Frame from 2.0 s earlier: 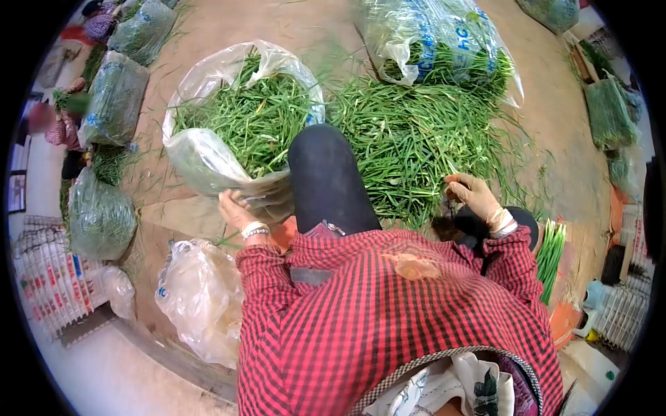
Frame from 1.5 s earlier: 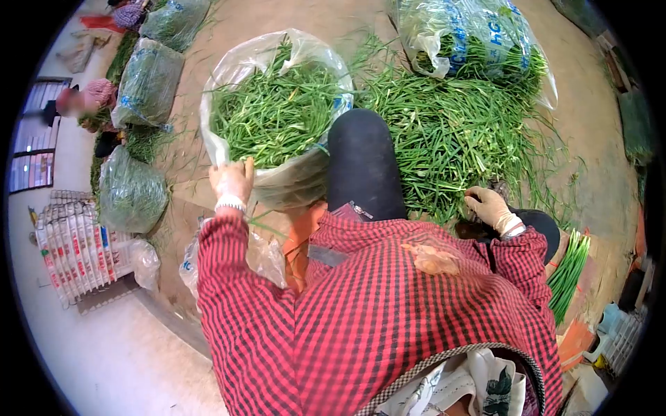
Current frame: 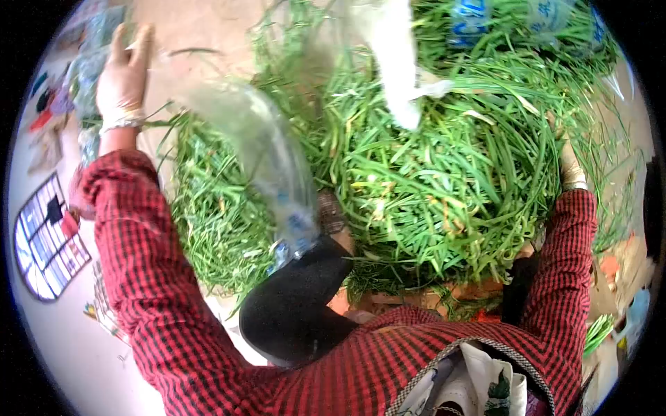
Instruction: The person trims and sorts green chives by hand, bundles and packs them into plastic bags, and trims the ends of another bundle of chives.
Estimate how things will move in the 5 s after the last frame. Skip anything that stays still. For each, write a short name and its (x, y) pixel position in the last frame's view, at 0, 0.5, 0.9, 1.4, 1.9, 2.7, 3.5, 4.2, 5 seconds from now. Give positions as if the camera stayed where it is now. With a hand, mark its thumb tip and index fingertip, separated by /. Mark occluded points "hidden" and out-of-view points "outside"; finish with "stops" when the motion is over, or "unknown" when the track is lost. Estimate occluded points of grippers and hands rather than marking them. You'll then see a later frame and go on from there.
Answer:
open plastic bag of chive trimmings: (237, 192) (229, 195) (225, 200) (176, 233) (234, 218) (212, 179) (200, 191) (182, 179) (224, 205)
pile of loose chive trimmings: (447, 172) (445, 177) (390, 275) (219, 351) (156, 315) (247, 292) (196, 253) (225, 213) (241, 224)
left hand: (139, 41)/(119, 35) (211, 286)/(172, 295) (186, 306)/(185, 299) (174, 354)/(166, 351) (226, 365)/(221, 360) (210, 268)/(188, 244) (193, 304)/(158, 279) (190, 213)/(168, 204) (208, 277)/(202, 266)
right hand: (565, 124)/(551, 117) (550, 169)/(537, 165) (452, 327)/(471, 296) (217, 372)/(190, 355) (181, 243)/(182, 218) (165, 230)/(172, 204) (193, 213)/(189, 193) (193, 149)/(227, 97) (248, 283)/(258, 268)

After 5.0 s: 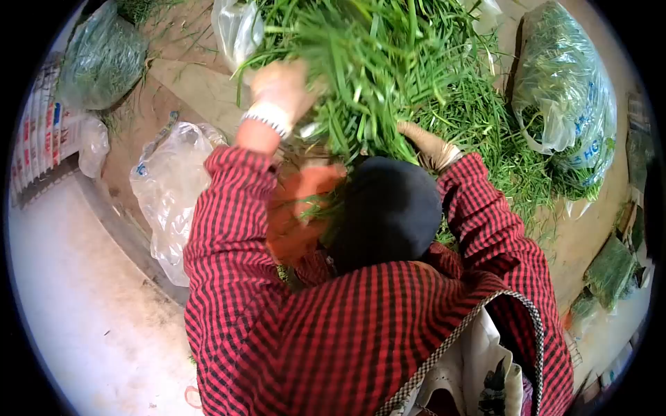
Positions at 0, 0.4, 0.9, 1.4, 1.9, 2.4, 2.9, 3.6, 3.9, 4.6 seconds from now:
open plastic bag of chive trimmings: (323, 52) (328, 54) (320, 40) (359, 45) (446, 35) stops
pile of loose chive trimmings: (390, 78) (409, 64) (404, 65) (509, 171) (509, 171) (497, 162) (521, 149) (512, 148) (499, 140) (503, 125)
left hand: (318, 79)/(303, 64) (289, 76)/(274, 67) (340, 158)/(330, 149) (308, 169)/(300, 142) (519, 158)/(494, 154) (447, 140)/(422, 139) (484, 52)/(466, 38) (487, 108)/(480, 109) (467, 110)/(467, 117) (464, 111)/(460, 110)
right hand: (393, 124)/(378, 122) outside outside (376, 129)/(377, 116) (458, 231)/(451, 237) (489, 189)/(471, 199) (546, 189)/(544, 189) (514, 135)/(512, 130) (476, 137)/(475, 127) (502, 157)/(494, 149)

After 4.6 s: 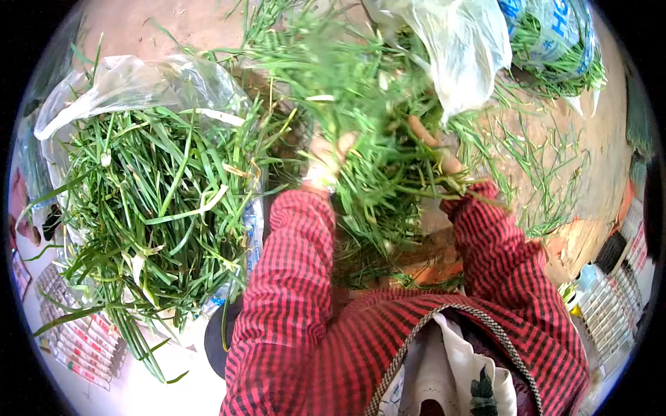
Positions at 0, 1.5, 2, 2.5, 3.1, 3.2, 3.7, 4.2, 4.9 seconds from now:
open plastic bag of chive trimmings: (156, 192) (153, 177) (163, 187) (179, 178) (178, 176) (167, 176) (140, 193) (138, 176) (138, 176)
pile of loose chive trimmings: (364, 125) (118, 243) (177, 189) hidden hidden hidden hidden hidden hidden
handful of chive scraps: hidden hidden hidden hidden hidden hidden (337, 73) (337, 73) (324, 59)
left hand: (328, 122)/(332, 114) (150, 254)/(112, 250) (106, 183)/(89, 167) (92, 232)/(88, 219) (223, 315)/(203, 299) (215, 326)/(197, 313) (138, 357)/(126, 350) (324, 383)/(318, 366) (352, 100)/(345, 105)
right hand: (421, 142)/(412, 125) (88, 172)/(76, 158) unknown

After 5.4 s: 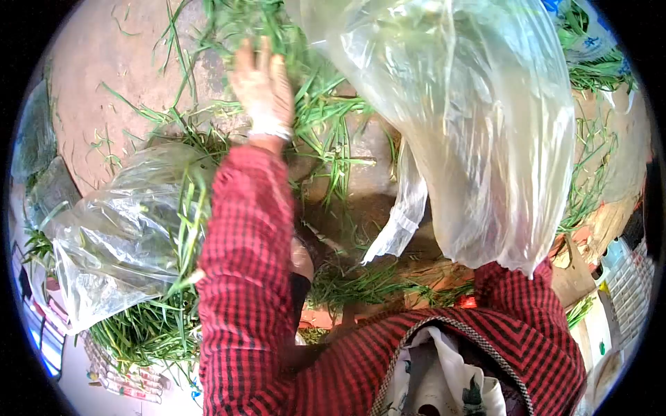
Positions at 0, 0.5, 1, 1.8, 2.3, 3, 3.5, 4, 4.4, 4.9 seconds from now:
blue-printed plastic bag of whole chives: (468, 68) (468, 68) (468, 68) (468, 68) (468, 68) outside outside hidden hidden outside
handful of chive scraps: (302, 83) (358, 149) outside (128, 303) hidden hidden hidden hidden hidden hidden
left hand: (285, 57)/(264, 38) (359, 180)/(386, 162) outside (212, 383)/(210, 371) outside (367, 111)/(335, 99) (353, 58)/(362, 66) (102, 360)/(139, 386) unknown
right hand: (466, 90)/(486, 73) (376, 180)/(392, 152) outside (147, 370)/(121, 356) outside/(216, 400) (615, 133)/(629, 138) (625, 101)/(615, 99) unknown

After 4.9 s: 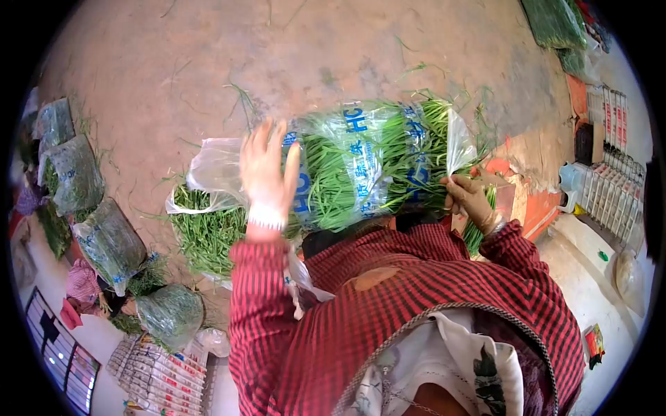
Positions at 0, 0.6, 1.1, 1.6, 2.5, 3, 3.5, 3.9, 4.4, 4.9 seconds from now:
blue-printed plastic bag of whole chives: (359, 166) (327, 173) (361, 151) (336, 131) (333, 153) (344, 163) (355, 169) (356, 163) (370, 167) (368, 164)
strip of blue-printed tape: (416, 151) (362, 154) (381, 140) (371, 113) (394, 153) (406, 184) (406, 177) (423, 180) (462, 91) hidden
strip of blue-printed tape: (299, 182) (255, 212) (262, 181) (252, 190) (291, 203) stops
left hand: (290, 152)/(276, 132) (258, 188)/(251, 182) (245, 176)/(238, 168) (219, 173)/(222, 164) (371, 173)/(362, 158) (375, 180)/(367, 166) (376, 185)/(372, 173) (369, 177)/(369, 165) (373, 184)/(375, 170) (367, 179)/(368, 165)
right hand: (449, 181)/(443, 184) (423, 200)/(424, 201) (452, 145)/(450, 145) (425, 127)/(424, 122) (389, 177)/(402, 164) (403, 204)/(403, 201) (403, 208)/(403, 199) (441, 198)/(441, 193) (487, 106)/(488, 101) (511, 156)/(513, 157)

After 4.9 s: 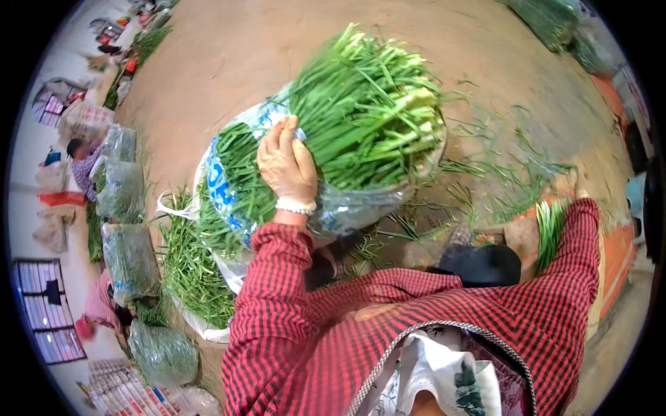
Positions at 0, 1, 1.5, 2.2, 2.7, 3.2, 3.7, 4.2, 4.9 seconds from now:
blue-printed plastic bag of whole chives: (323, 146) (275, 186) (291, 173) (275, 190) (263, 184) (262, 203) (268, 208) (292, 174) (280, 186)
strip of blue-printed tape: (220, 187) (216, 197) (220, 226) (166, 220) (157, 259) (133, 322) (166, 288) stops
left hand: (297, 141)/(295, 120) (252, 224)/(220, 222) (245, 263)/(242, 252) (141, 238)/(156, 238) (140, 302)/(141, 294) (126, 391)/(118, 389) (193, 262)/(193, 266) (198, 199)/(207, 183) (235, 152)/(256, 159)
right hand: (570, 160)/(574, 164) (257, 212)/(267, 223) (261, 178)/(269, 195) (274, 206)/(286, 216) (280, 207)/(291, 219) (284, 232)/(292, 236) (303, 218)/(303, 213) (289, 134)/(294, 124) (290, 153)/(294, 153)

